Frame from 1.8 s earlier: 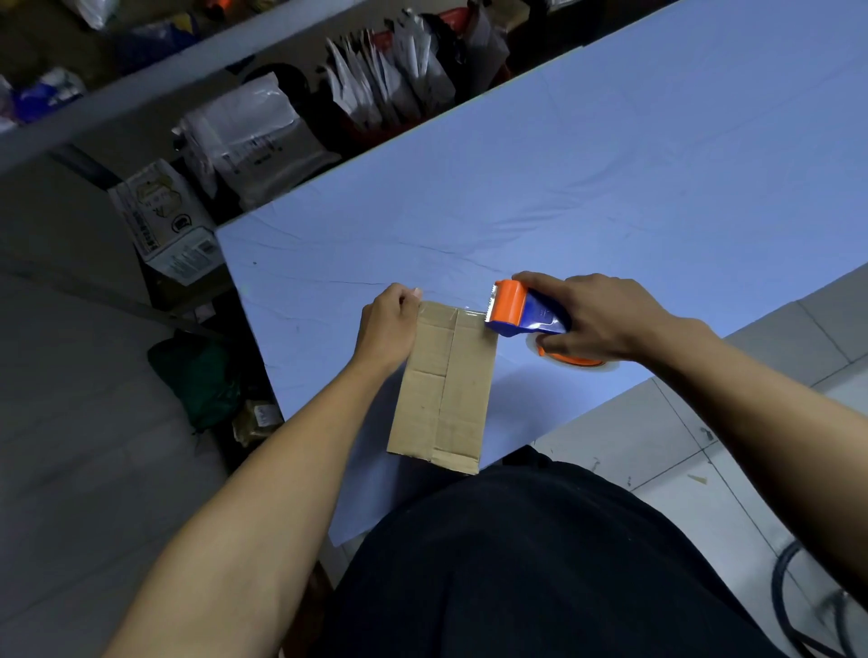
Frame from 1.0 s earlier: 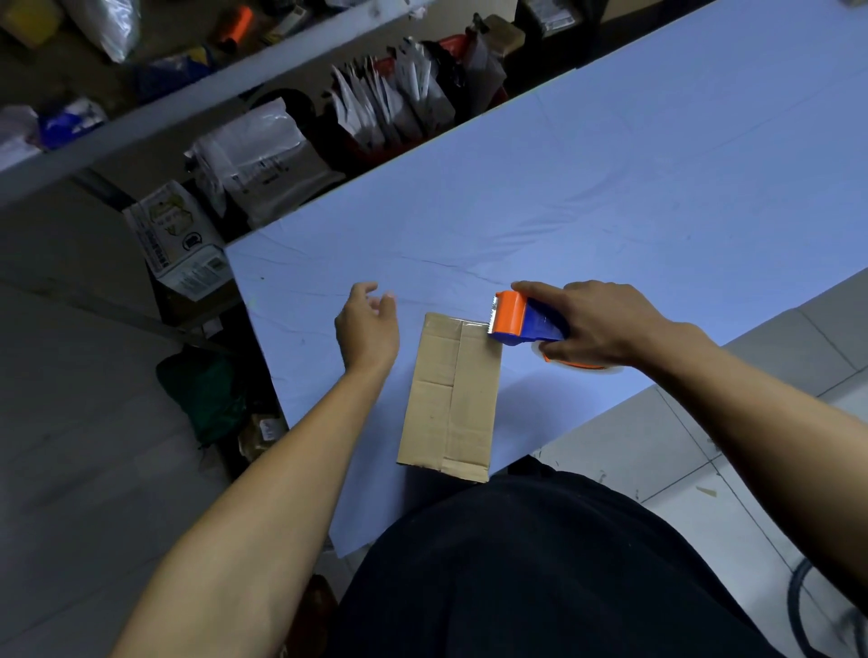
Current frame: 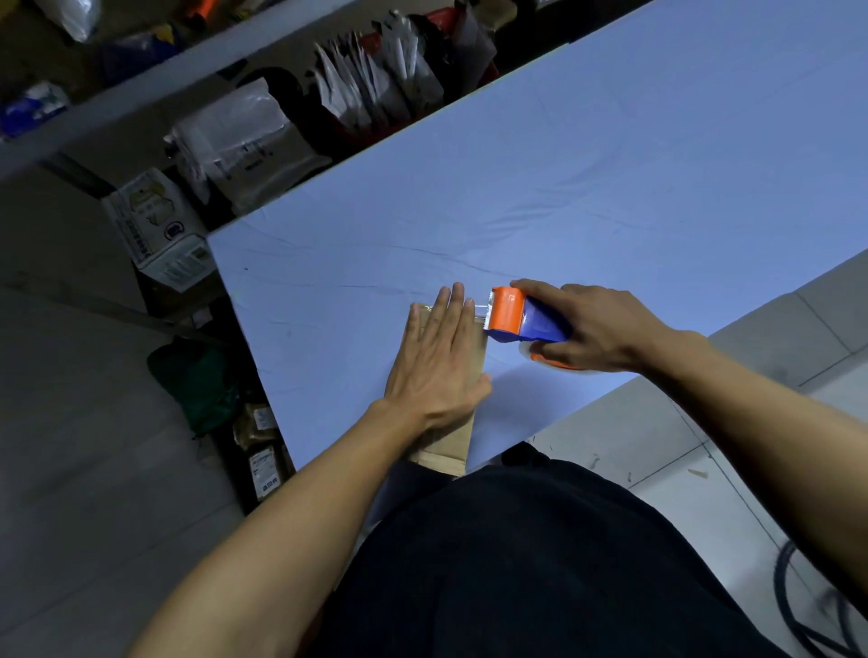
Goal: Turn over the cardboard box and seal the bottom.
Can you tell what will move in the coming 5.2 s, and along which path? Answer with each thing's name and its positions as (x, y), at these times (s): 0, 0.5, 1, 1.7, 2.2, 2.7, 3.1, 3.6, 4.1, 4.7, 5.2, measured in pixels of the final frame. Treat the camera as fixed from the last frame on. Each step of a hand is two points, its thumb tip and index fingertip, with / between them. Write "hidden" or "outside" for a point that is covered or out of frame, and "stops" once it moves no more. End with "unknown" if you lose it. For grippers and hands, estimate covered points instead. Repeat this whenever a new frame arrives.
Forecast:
small brown cardboard box: (439, 391) (440, 390) (441, 391) (440, 390) (444, 391) (446, 390) (449, 389) (447, 385) (456, 375) (458, 376) (455, 364)
orange and blue tape dispenser: (540, 323) (559, 331) (555, 332) (545, 334) (538, 325) (540, 320) (542, 321) (575, 304) (527, 277) (525, 289) (525, 289)
left hand: (484, 367)/(465, 295) (482, 371)/(466, 297) (483, 372)/(485, 302) (484, 372)/(487, 303) (487, 370)/(485, 301) (488, 368)/(482, 301) (488, 367)/(483, 300) (491, 361)/(481, 293) (433, 312)/(402, 272) (409, 322)/(401, 314) (411, 319)/(423, 291)
right hand: (532, 341)/(515, 278) (550, 349)/(536, 289) (536, 342)/(529, 289) (519, 341)/(513, 283) (515, 332)/(523, 303) (512, 335)/(521, 299) (513, 337)/(523, 303) (540, 320)/(560, 289) (530, 302)/(507, 245) (492, 286)/(508, 309) (475, 294)/(480, 314)

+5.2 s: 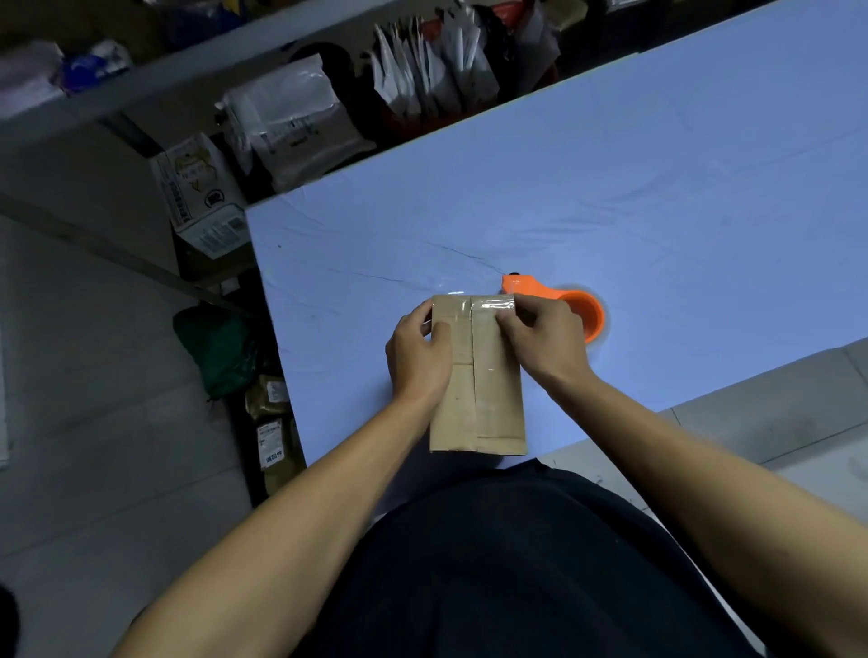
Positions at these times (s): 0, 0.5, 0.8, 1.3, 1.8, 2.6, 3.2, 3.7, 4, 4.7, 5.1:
small brown cardboard box: (476, 374) (486, 394) (485, 393) (484, 390) (482, 387) (426, 296) (429, 287) stops
left hand: (438, 323)/(454, 297) (434, 315)/(437, 331) (436, 313)/(437, 335) (436, 307)/(429, 334) (431, 313)/(412, 327) (378, 256)/(383, 273) (390, 280)/(393, 294) (388, 284)/(381, 280) (390, 307)/(383, 290) (406, 295)/(408, 276) (395, 294)/(406, 281)
right hand: (506, 307)/(508, 327) (497, 304)/(493, 315) (502, 303)/(499, 316) (496, 299)/(499, 306) (485, 293)/(496, 303) (446, 241)/(457, 260) (462, 269)/(471, 279) (463, 270)/(469, 276) (469, 290)/(469, 266) (464, 289)/(448, 288) (462, 289)/(448, 274)

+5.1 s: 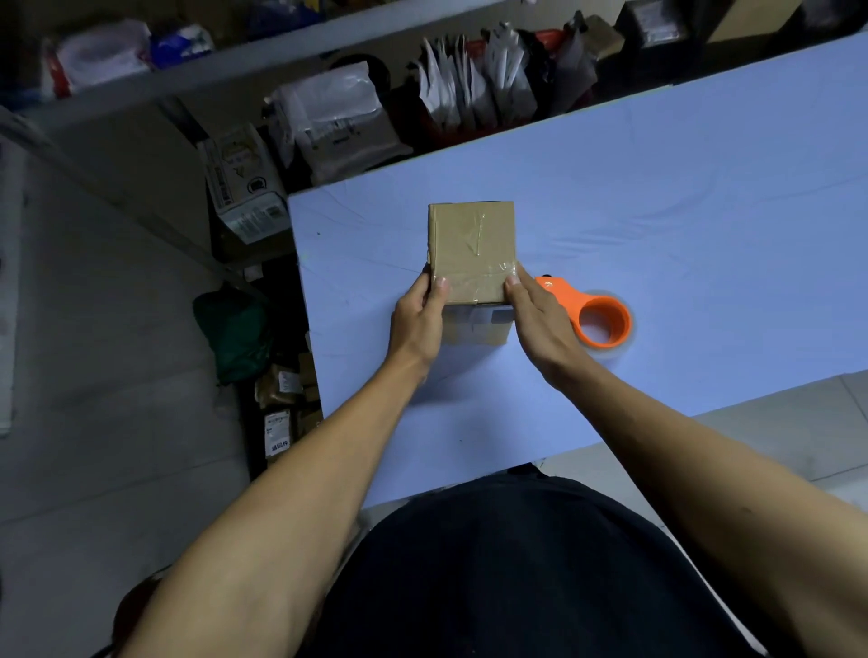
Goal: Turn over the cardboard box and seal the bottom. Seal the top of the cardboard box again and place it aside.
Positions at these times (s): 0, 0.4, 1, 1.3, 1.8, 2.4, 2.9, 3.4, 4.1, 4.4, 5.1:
small brown cardboard box: (473, 273) (479, 289) (475, 324) (475, 347) (464, 325) (456, 281) (452, 275) (457, 312) (491, 352) (499, 347) (506, 354)
orange and blue tape dispenser: (582, 312) (582, 312) (582, 312) (582, 312) (582, 312) (582, 312) (582, 312) (582, 312) (582, 312) (575, 316) (567, 258)
left hand: (445, 277)/(451, 268) (422, 234)/(451, 260) (452, 306)/(452, 287) (443, 331)/(448, 319) (445, 318)/(426, 297) (460, 317)/(430, 273) (454, 321)/(444, 291) (448, 285)/(440, 251) (479, 288)/(455, 271) (470, 293)/(468, 291) (478, 298)/(472, 295)
right hand: (509, 277)/(493, 264) (487, 278)/(507, 236) (473, 296)/(475, 281) (478, 336)/(483, 308) (492, 320)/(487, 300) (476, 319)/(486, 284) (498, 287)/(517, 280) (507, 280)/(490, 265) (493, 296)/(496, 286) (555, 281)/(564, 287) (576, 264)/(565, 244)

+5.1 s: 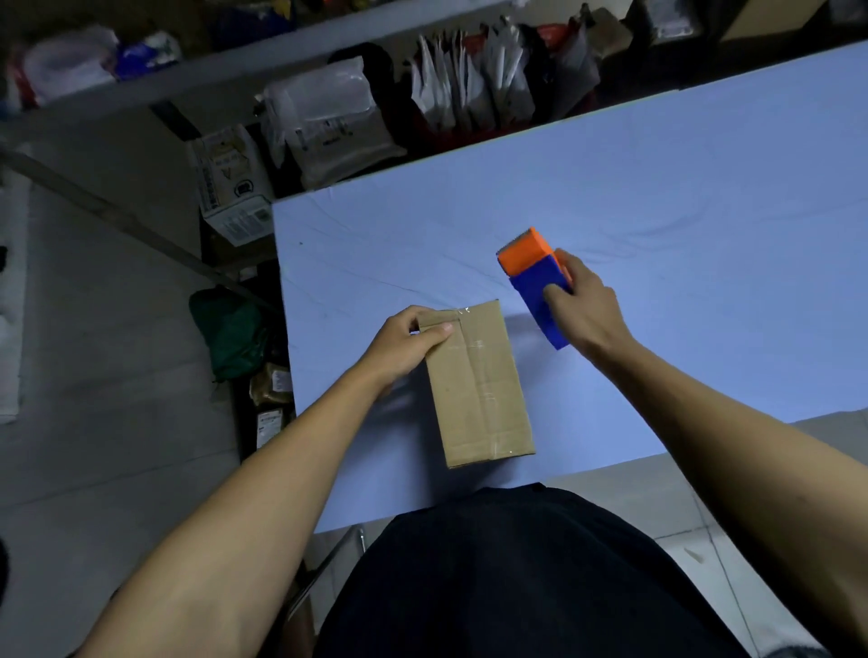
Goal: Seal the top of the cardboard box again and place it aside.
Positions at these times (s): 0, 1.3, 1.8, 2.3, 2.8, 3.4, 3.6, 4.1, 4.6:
orange and blue tape dispenser: (545, 285) (514, 242) (494, 249) (505, 268) (528, 284) (526, 290) (526, 288) (526, 290) (535, 287)
left hand: (450, 325)/(445, 320) (455, 221)/(458, 235) (428, 251)/(440, 254) (415, 264)/(425, 267) (387, 298)/(396, 305) (394, 314)/(402, 322) stops
right hand: (551, 295)/(541, 272) (517, 260)/(508, 195) (498, 260)/(474, 200) (505, 280)/(482, 223) (529, 296)/(504, 238) (530, 302)/(501, 248) (529, 301)/(500, 247) (530, 303)/(500, 249) (540, 302)/(513, 249)

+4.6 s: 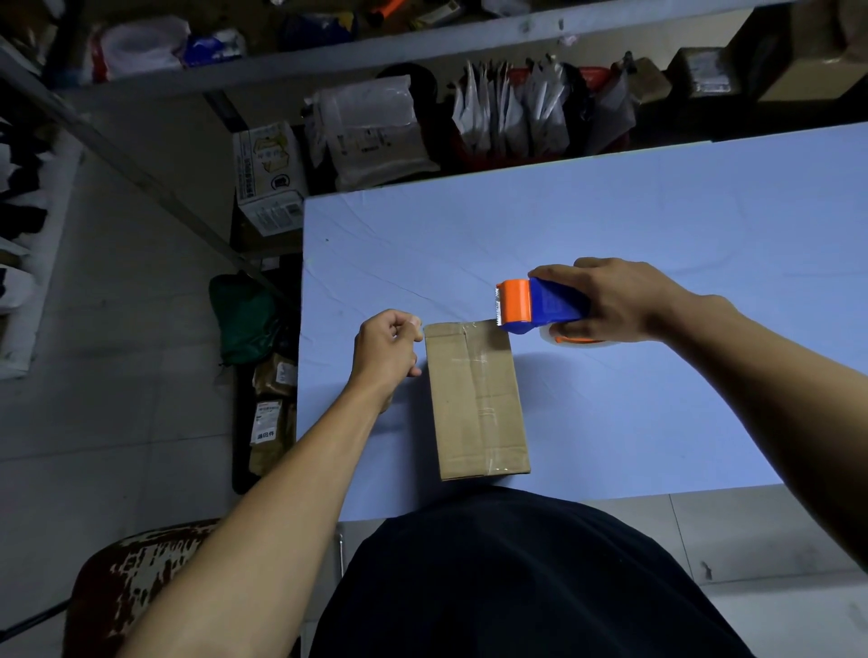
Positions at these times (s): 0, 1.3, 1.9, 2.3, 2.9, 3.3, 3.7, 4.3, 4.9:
orange and blue tape dispenser: (549, 307) (547, 316) (547, 317) (548, 321) (577, 326) (570, 333) (573, 333) (584, 338) (582, 342)
left hand: (411, 321)/(418, 329) (412, 323)/(412, 317) (480, 346)/(469, 304) (502, 384)/(473, 315) (503, 386)/(479, 313) (506, 391)/(495, 321) (515, 398)/(509, 328) stops
right hand: (553, 323)/(532, 269) (547, 332)/(528, 277) (548, 334)/(530, 276) (548, 338)/(533, 280) (574, 350)/(565, 299) (563, 351)/(556, 300) (564, 353)/(562, 304) (573, 360)/(574, 311) (567, 359)/(571, 309)

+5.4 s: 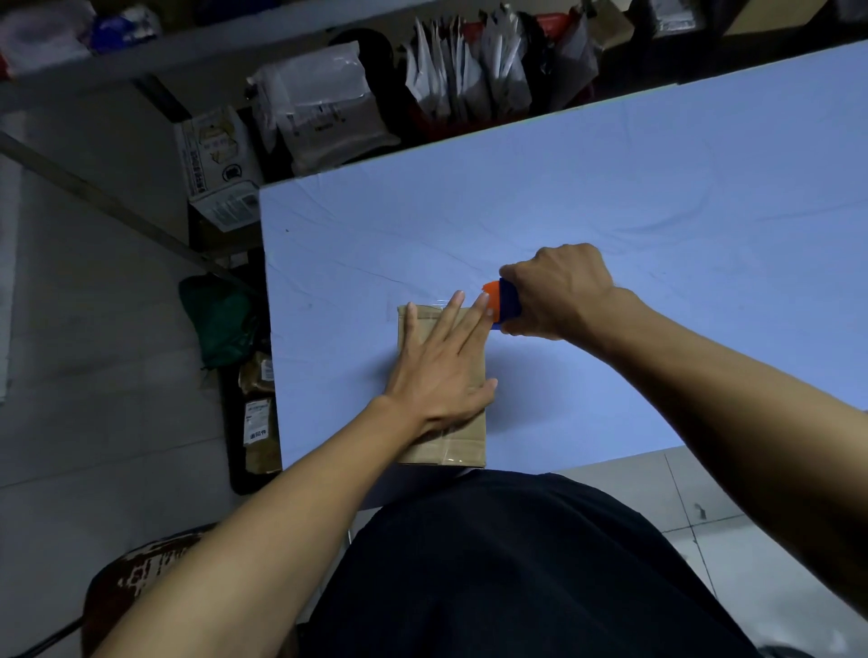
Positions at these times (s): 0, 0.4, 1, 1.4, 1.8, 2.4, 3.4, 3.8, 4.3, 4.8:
orange and blue tape dispenser: (526, 304) (535, 292) (533, 303) (531, 301) (533, 300) (535, 310) (554, 359) (524, 296) (524, 303) (522, 305)
left hand: (491, 375)/(483, 305) (494, 375)/(489, 303) (492, 377)/(484, 310) (493, 376)/(485, 310) (492, 375)/(485, 307) (492, 374)/(478, 302) (489, 378)/(475, 306) (497, 372)/(475, 297) (491, 354)/(469, 301) (401, 334)/(381, 309)
right hand: (498, 312)/(520, 290) (497, 309)/(520, 287) (509, 318)/(517, 292) (504, 317)/(510, 286) (510, 316)/(516, 291) (500, 321)/(521, 293) (527, 354)/(532, 329) (502, 315)/(515, 273) (529, 349)/(505, 287) (498, 305)/(508, 326)

